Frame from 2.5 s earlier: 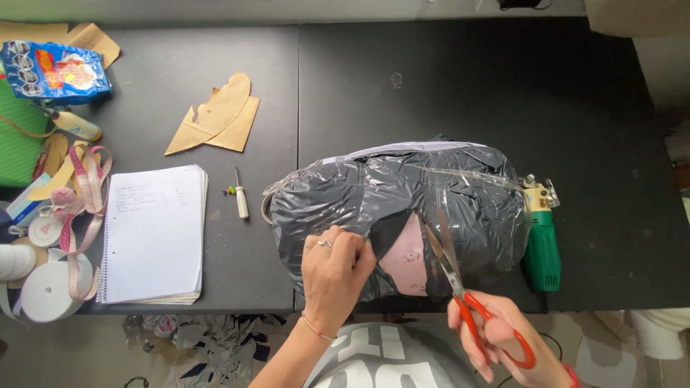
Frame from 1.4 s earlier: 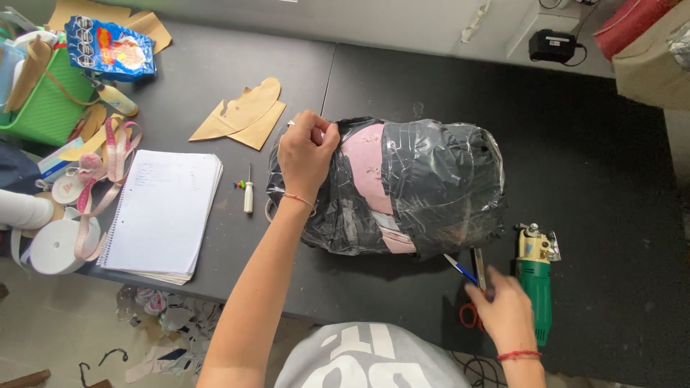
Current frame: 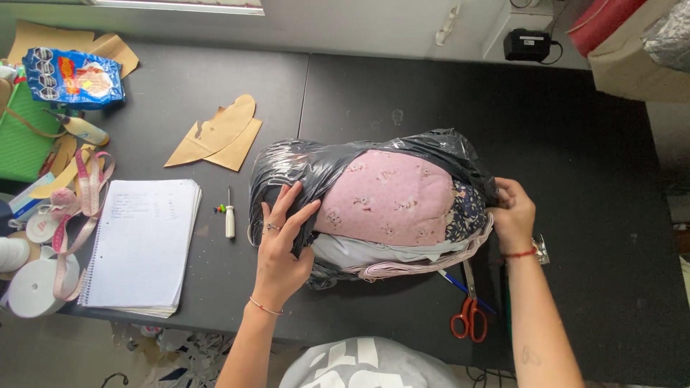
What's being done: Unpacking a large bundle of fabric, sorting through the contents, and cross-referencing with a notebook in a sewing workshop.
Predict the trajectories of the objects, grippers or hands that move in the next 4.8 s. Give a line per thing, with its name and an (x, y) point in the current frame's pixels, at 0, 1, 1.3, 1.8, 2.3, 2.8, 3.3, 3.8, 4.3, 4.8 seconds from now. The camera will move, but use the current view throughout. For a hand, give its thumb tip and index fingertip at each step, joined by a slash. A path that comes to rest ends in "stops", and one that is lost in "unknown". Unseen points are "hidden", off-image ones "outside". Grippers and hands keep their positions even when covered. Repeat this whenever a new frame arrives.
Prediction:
black plastic wrapping bag: (345, 178) (336, 225) (336, 249) (326, 261) (298, 237) (294, 244) (260, 229) (227, 272) (185, 251) (185, 251)
thick folded pink fabric: (386, 197) (391, 268) (385, 314) (349, 304) (349, 304) (349, 304) (349, 304) (349, 304) (299, 287) (308, 291)
pale pink floral fabric: hidden hidden hidden (445, 265) (445, 265) (429, 235) (415, 208) (394, 205) stops
navy print fabric with pale blue backing: (464, 213) (471, 249) (472, 285) (442, 294) stops
pink bunny-print fabric: (426, 264) (430, 321) hidden hidden hidden hidden hidden hidden hidden hidden
left hand: (300, 251)/(320, 204) (297, 319)/(252, 280) (303, 336)/(255, 318) (337, 328)/(293, 259) (337, 188)/(340, 191) (443, 205)/(453, 146) (220, 123)/(214, 132) (170, 246)/(160, 255) (267, 310)/(272, 295) (277, 318)/(278, 303)
right hand: (486, 213)/(489, 177) (458, 195)/(453, 190) (434, 197)/(453, 198) (400, 215)/(389, 224) (405, 184)/(394, 135) (430, 240)/(448, 238) (425, 267)/(445, 281) (427, 243)/(443, 240) (408, 327)/(431, 275) (402, 331)/(429, 272)

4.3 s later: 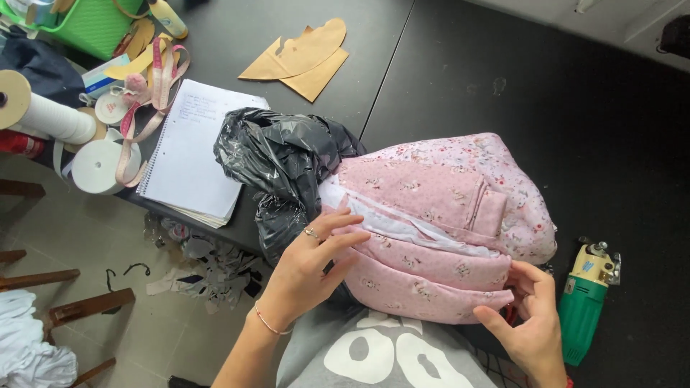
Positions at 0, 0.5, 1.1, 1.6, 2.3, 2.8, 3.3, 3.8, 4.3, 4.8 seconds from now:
black plastic wrapping bag: (282, 167) (282, 167) (282, 167) (282, 167) (281, 156) (320, 191) stops
thick folded pink fabric: (418, 237) (421, 245) (433, 251) (418, 246) (418, 221) (508, 76) (481, 30) (483, 59) stops
pale pink floral fabric: (501, 183) (501, 183) (501, 183) (501, 183) (501, 183) (501, 183) (501, 183) (462, 162) (478, 199) (651, 41)
left hand: (352, 251)/(365, 237) (354, 261)/(363, 247) (381, 288)/(386, 227) (329, 208)/(332, 181) (295, 242)/(301, 235) outside (413, 99)/(397, 53) (353, 196)/(335, 188) (376, 194)/(360, 196) outside
right hand: (478, 308)/(513, 263) (471, 310)/(514, 260) (455, 304)/(476, 269) (432, 282)/(431, 251) (494, 224)/(488, 206) outside (528, 77)/(545, 69) (586, 183)/(547, 180) (536, 241)/(543, 230) outside

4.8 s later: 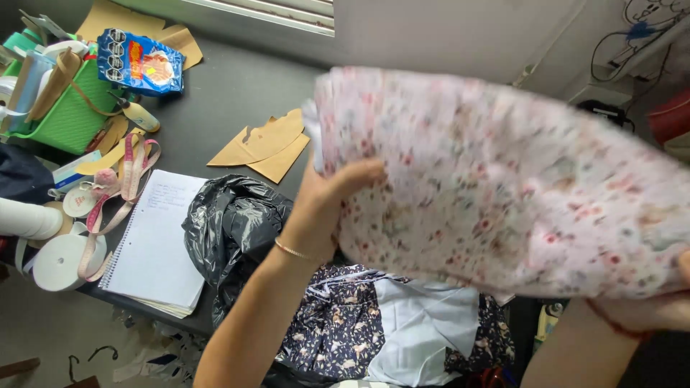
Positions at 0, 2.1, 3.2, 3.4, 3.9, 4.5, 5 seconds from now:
pale pink floral fabric: (496, 189) (421, 145) stops
navy print fabric with pale blue backing: (399, 329) (496, 58) (472, 109) stops
pink bunny-print fabric: hidden (431, 294) (442, 293) (462, 289) (473, 318) (439, 319) outside
loose white threads: hidden hidden (328, 235) (328, 235) (317, 272) (309, 325) outside
right hand: (653, 243)/(643, 254) (566, 96)/(585, 91) (514, 295)/(498, 272) (554, 341)/(498, 285) (481, 352)/(480, 306) (464, 363)/(451, 316) outside/(306, 369)

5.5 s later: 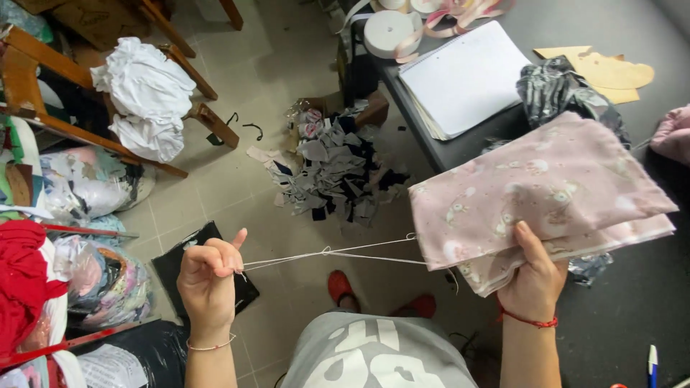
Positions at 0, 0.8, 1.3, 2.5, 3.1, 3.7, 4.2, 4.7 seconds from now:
pink bunny-print fabric: (539, 199) (413, 122) (363, 114) hidden (666, 322) (620, 303) stops
loose white threads: (327, 253) (291, 189) (271, 151) (511, 251) (506, 266) (588, 332) (558, 337) (561, 342)
left hand: (231, 257)/(222, 268) (312, 185)/(316, 178) (208, 181)/(224, 197) (443, 218)/(439, 226) (438, 198)/(446, 217) (602, 371)/(591, 322) (547, 348)/(539, 340) (540, 355)/(543, 356)
right hand: (523, 227)/(543, 207) (390, 123)/(398, 113) (364, 96)/(370, 98) unknown

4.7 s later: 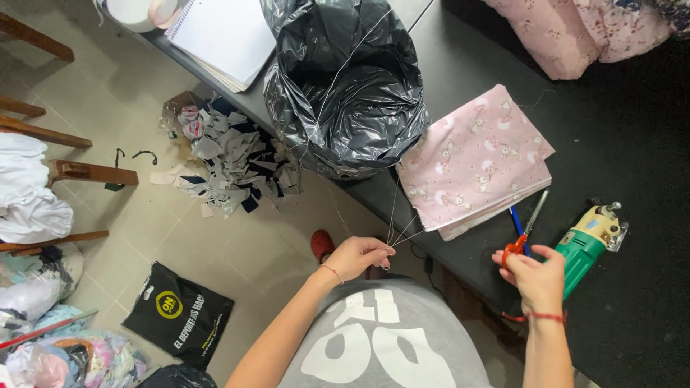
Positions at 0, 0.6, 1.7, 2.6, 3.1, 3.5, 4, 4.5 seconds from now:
red-handled scissors: (522, 239) (439, 266) (506, 246) (393, 222) hidden hidden hidden hidden
black plastic wrapping bag: (345, 86) (345, 86) (345, 86) (244, 178) (183, 175) (162, 209) (137, 169) (116, 93)
loose white threads: (399, 232) (389, 238) (299, 155) (232, 149) (139, 180) (146, 190) hidden hidden
left hand: (384, 253)/(392, 251) (385, 252)/(387, 263) (305, 169)/(284, 137) (122, 256)/(114, 272) (73, 246)/(73, 255) (60, 290)/(53, 300) (104, 180)/(92, 166) (131, 179)/(117, 154)
right hand: (503, 255)/(532, 249) (431, 283)/(437, 290) (490, 263)/(510, 256) outside (96, 284)/(108, 282) (101, 319)/(68, 269) (133, 153)/(129, 159) (187, 177)/(167, 158)

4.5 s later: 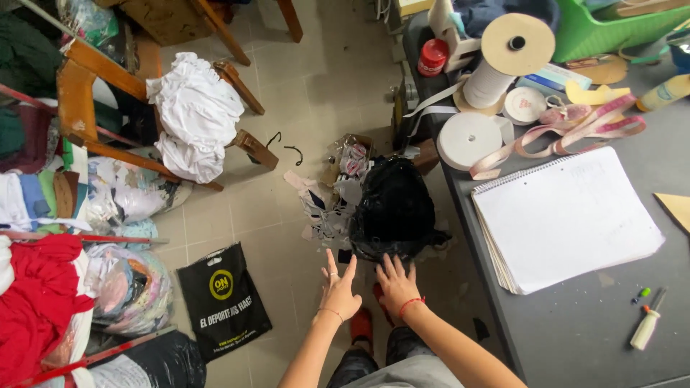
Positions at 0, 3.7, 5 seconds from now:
left hand: (355, 297)/(353, 258) outside (345, 266)/(340, 250)
right hand: (381, 300)/(375, 267) (66, 250)/(70, 244) (401, 270)/(407, 265)

